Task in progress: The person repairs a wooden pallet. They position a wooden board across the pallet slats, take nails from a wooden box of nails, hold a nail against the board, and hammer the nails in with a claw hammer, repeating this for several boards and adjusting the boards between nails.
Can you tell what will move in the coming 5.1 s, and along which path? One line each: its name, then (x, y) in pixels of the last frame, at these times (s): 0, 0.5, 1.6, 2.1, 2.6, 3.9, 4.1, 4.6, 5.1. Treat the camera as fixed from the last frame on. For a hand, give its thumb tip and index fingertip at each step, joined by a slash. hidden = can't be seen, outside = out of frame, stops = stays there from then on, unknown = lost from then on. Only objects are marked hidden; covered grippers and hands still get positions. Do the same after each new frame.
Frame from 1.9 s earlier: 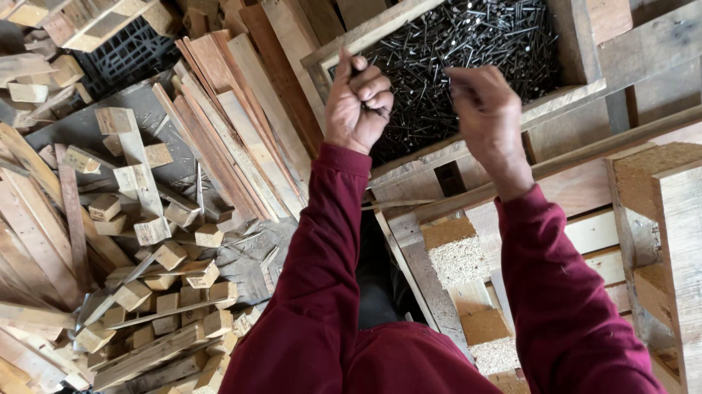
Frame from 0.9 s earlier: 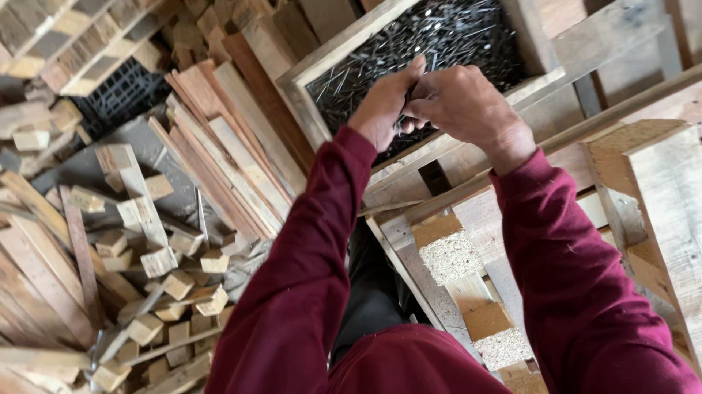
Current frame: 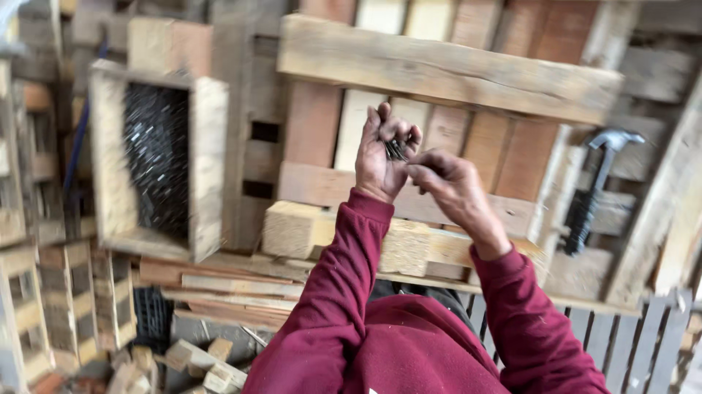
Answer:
claw hammer with black grip: (596, 188) (596, 188) (635, 196) (580, 196) (624, 191) (591, 188) outside (668, 176) (608, 177)
handful of dark nails: (395, 149) (565, 216) (557, 89) (553, 99) (553, 102) (535, 72) (535, 66) (547, 64) (553, 106)
left hand: (368, 111)/(384, 111) (582, 202)/(579, 208) (583, 96)/(579, 93) (582, 112)/(582, 106) (579, 120)/(580, 115) (553, 60)/(550, 55) (550, 60)/(551, 58) (572, 52)/(568, 47) (564, 68)/(566, 78)
right hand: (413, 169)/(408, 167) (596, 210)/(593, 205) (604, 238)/(603, 228) (559, 231)/(556, 234) (601, 225)/(587, 229) (580, 208)/(569, 223) outside/(668, 219) (634, 218)/(618, 216) (591, 208)/(573, 216)

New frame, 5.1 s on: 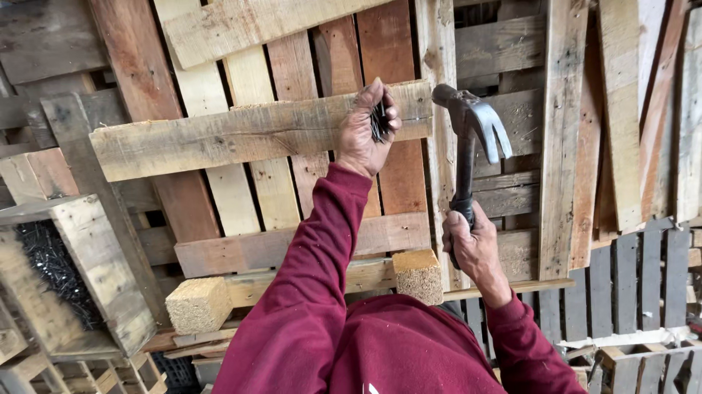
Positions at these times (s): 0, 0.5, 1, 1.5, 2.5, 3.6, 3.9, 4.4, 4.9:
claw hammer with black grip: (465, 170) (463, 175) (467, 158) (465, 158) (457, 162) (463, 173) (447, 184) (458, 195) (478, 184)
handful of dark nails: (380, 121) (372, 89) (377, 91) (341, 72) (349, 80) (369, 123) (371, 122) (376, 122) (345, 81)
left hand: (372, 84)/(383, 90) (395, 82)/(395, 71) (407, 92)/(408, 84) (349, 66)/(346, 52) (358, 59)/(359, 59) (397, 114)/(394, 108) (403, 121)/(400, 108) (408, 123)/(408, 113) (356, 65)/(359, 64)
right hand: (451, 209)/(448, 215) (451, 213)/(450, 216) (454, 202)/(453, 205) (459, 177)/(459, 191) (458, 178)/(464, 196) (450, 214)/(446, 215) (442, 212)/(439, 221) (446, 227)/(448, 230) (464, 218)/(462, 212)

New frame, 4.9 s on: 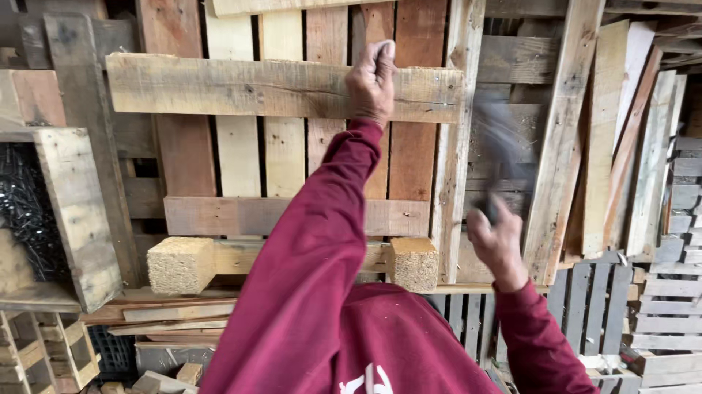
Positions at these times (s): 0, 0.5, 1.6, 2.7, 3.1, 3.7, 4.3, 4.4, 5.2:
claw hammer with black grip: (493, 175) (472, 176) (467, 186) (280, 128) (303, 134) (281, 127) (238, 110) (223, 108) (273, 172)
handful of dark nails: (377, 63) (375, 63) (379, 63) (125, 82) (138, 80) (134, 78) (154, 79) (154, 77) (139, 63)
left hand: (392, 50)/(394, 50) (381, 43)/(382, 43) (389, 53)/(387, 55) (121, 53)/(133, 51) (143, 56)/(154, 55) (155, 59)/(157, 56) (176, 63)/(170, 55) (176, 62)/(173, 54) (151, 32)/(158, 59)
right hand: (477, 203)/(472, 201) (461, 202)/(466, 201) (460, 212)/(457, 221) (285, 164)/(302, 169) (300, 169)/(312, 173) (282, 174)/(292, 173) (224, 157)/(248, 150) (227, 143)/(254, 146) (300, 187)/(312, 168)

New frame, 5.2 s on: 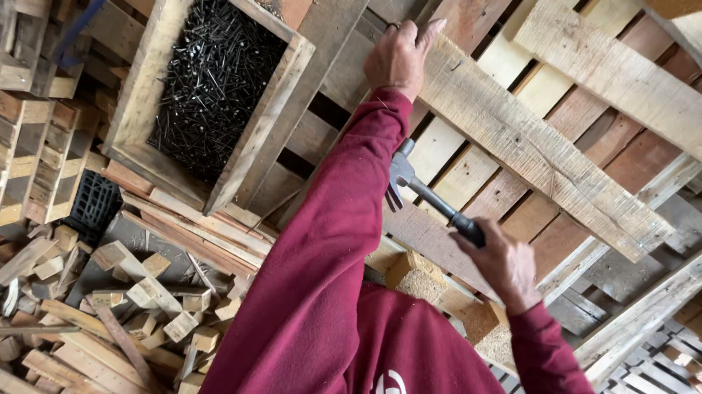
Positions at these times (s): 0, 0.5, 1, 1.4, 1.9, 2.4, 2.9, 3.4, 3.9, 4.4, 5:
claw hammer with black grip: (437, 202) (465, 185) (502, 147) (695, 211) (696, 210) (507, 146) (477, 170) (468, 173) (476, 171) (467, 145) (507, 126)
handful of dark nails: (399, 37) (394, 38) (390, 41) (390, 39) (390, 39) (374, 84) (394, 101) (384, 101) (390, 79) (393, 76) (359, 87)
left hand: (440, 25)/(415, 43) (404, 11)/(404, 39) (398, 22)/(392, 32) (398, 30)/(393, 40) (400, 30)/(394, 41) (366, 56)/(380, 54) (389, 74)/(396, 69) (393, 72)/(400, 66) (416, 64)/(418, 62) (424, 67)/(430, 59) (367, 65)/(359, 58)
right hand: (459, 235)/(476, 224) (461, 228)/(463, 221) (500, 175)/(494, 189) (619, 218)/(590, 180) (578, 199)/(563, 184) (485, 174)/(486, 167) (461, 199)/(457, 200) (455, 201)/(451, 204) (464, 199)/(460, 204) (463, 182)/(459, 192) (494, 169)/(484, 176)

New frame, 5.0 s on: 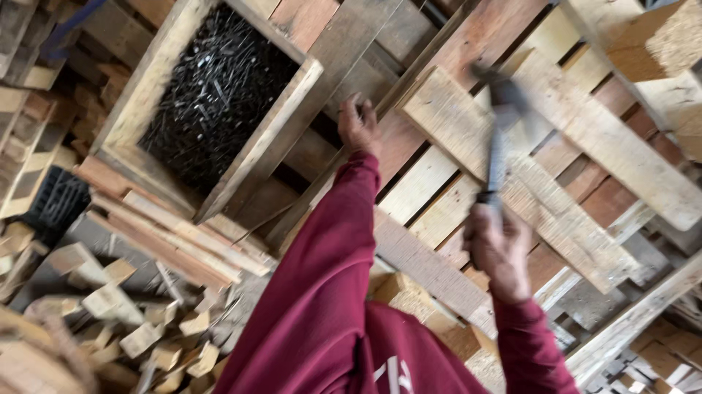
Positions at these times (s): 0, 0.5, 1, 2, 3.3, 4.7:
claw hammer with black grip: (496, 164) (544, 154) (563, 156) (467, 204) (523, 271) (541, 279)
handful of dark nails: (359, 114) (366, 112) (369, 115) (391, 180) (494, 179) (511, 133)
left hand: (368, 95)/(361, 87) (366, 101)/(361, 94) (369, 98)/(370, 92) (390, 150)/(397, 147) (515, 198)/(514, 190) (519, 134)/(520, 131)
right hand: (484, 202)/(473, 207) (521, 196)/(489, 217) (550, 221)/(517, 222) (465, 235)/(458, 226) (516, 296)/(497, 301) (543, 304)/(530, 313)

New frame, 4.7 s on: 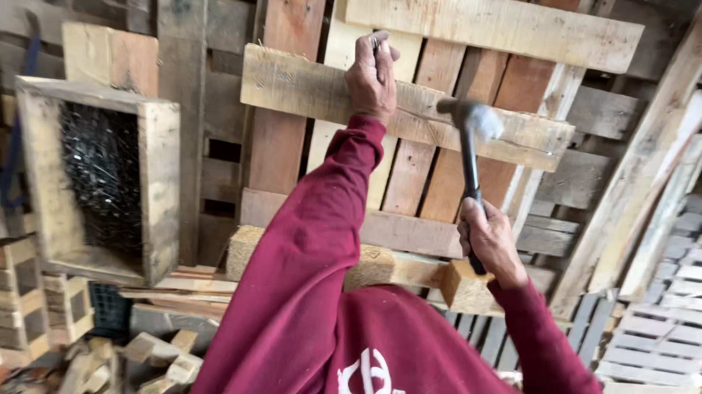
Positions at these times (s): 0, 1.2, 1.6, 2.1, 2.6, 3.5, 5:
claw hammer with black grip: (471, 177) (490, 165) (458, 185) (468, 191) (635, 264) (677, 229) (474, 192)
handful of dark nails: (375, 49) (371, 128) (366, 117) (371, 113) (346, 75) (350, 68) (319, 213)
thin pinkish wooden board: (375, 228) (375, 228) (375, 228) (375, 228) (375, 228) (375, 228) (361, 240)
left hand: (382, 45)/(384, 41) (380, 113)/(389, 111) (390, 115)/(388, 106) (400, 114)/(401, 106) (357, 61)/(366, 56) (348, 45)/(355, 48) (341, 240)/(326, 229)
right hand: (480, 202)/(477, 216) (478, 203)/(469, 208) (456, 219)/(451, 228) (461, 231)/(453, 230) (562, 273)/(530, 236) (588, 239)/(565, 233) (488, 246)/(485, 246)

